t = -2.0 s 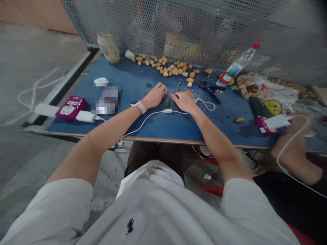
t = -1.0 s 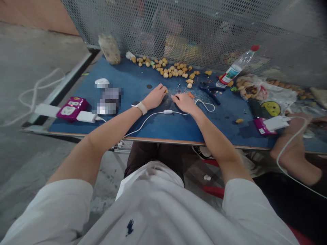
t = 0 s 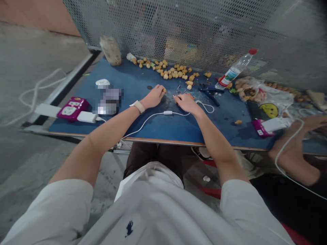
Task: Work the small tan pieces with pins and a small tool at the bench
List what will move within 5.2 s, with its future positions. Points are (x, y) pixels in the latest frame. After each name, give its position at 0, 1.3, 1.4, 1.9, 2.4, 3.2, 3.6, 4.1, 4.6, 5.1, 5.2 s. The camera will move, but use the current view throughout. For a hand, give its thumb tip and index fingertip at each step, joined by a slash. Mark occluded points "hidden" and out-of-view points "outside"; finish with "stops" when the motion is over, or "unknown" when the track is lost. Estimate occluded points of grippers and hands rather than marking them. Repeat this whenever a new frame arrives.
small tan piece: hidden hidden hidden hidden (156, 89) (167, 96) (167, 96) (166, 94) stops
black corded tool with metal tip: (179, 98) (184, 96) (185, 97) (186, 97) (187, 95) (187, 101) stops
left hand: (163, 94)/(165, 96) (156, 87)/(160, 87) (155, 89)/(159, 89) (152, 90)/(157, 87) (156, 90)/(159, 87) (165, 98)/(167, 97) (166, 98)/(167, 98) (165, 99)/(169, 95) (163, 98)/(168, 94) (163, 98)/(167, 93) (164, 98)/(167, 91)
right hand: (172, 96)/(175, 104) (180, 98)/(182, 98) (179, 98)/(181, 98) (179, 98)/(181, 97) (180, 95)/(181, 95) (189, 83)/(187, 82) stops

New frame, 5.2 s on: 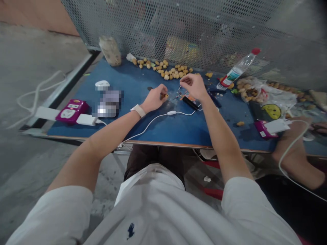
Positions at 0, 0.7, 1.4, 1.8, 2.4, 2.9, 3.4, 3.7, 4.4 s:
small tan piece: (165, 97) (165, 98) (166, 97) (168, 98) (165, 95) (164, 96) (164, 97) (165, 99) (168, 103)
black corded tool with metal tip: (190, 103) (190, 103) (190, 103) (190, 103) (190, 103) (190, 103) (190, 103) (177, 98) (189, 95)
thin metal pin: (180, 86) (166, 93) (166, 92) (170, 91) (167, 91) (166, 94) (165, 96) hidden hidden
left hand: (165, 99)/(168, 92) (166, 98)/(167, 89) (168, 96)/(168, 92) (171, 94)/(170, 90) (171, 86)/(169, 89) (163, 84)/(164, 88) (165, 89)/(165, 91) (162, 91)/(164, 92) (171, 107)/(167, 106)
right hand: (175, 84)/(177, 82) (161, 93)/(166, 95) (162, 93)/(165, 94) (165, 91)/(167, 91) (162, 94)/(165, 91) (163, 97)/(161, 95) (159, 97)/(160, 96) (163, 100)/(166, 98) (180, 97)/(184, 93)

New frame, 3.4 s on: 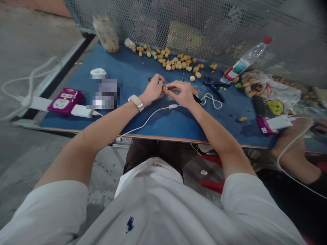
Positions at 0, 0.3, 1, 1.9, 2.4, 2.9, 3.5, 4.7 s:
small tan piece: (165, 89) (166, 91) (169, 95) (173, 93) (162, 81) (163, 84) stops
black corded tool with metal tip: (196, 99) (180, 90) (191, 88) (187, 86) (185, 87) (182, 90) stops
left hand: (167, 81)/(166, 83) (163, 83)/(165, 83) (172, 100)/(168, 99) (174, 98)/(173, 97) (163, 83)/(164, 84) (162, 86)/(164, 86) stops
right hand: (161, 89)/(161, 88) (164, 92)/(167, 91) (182, 90)/(186, 85) (176, 85)/(180, 86) (172, 84)/(177, 92) (169, 87)/(174, 95) (170, 89)/(173, 96) (170, 90)/(172, 97)

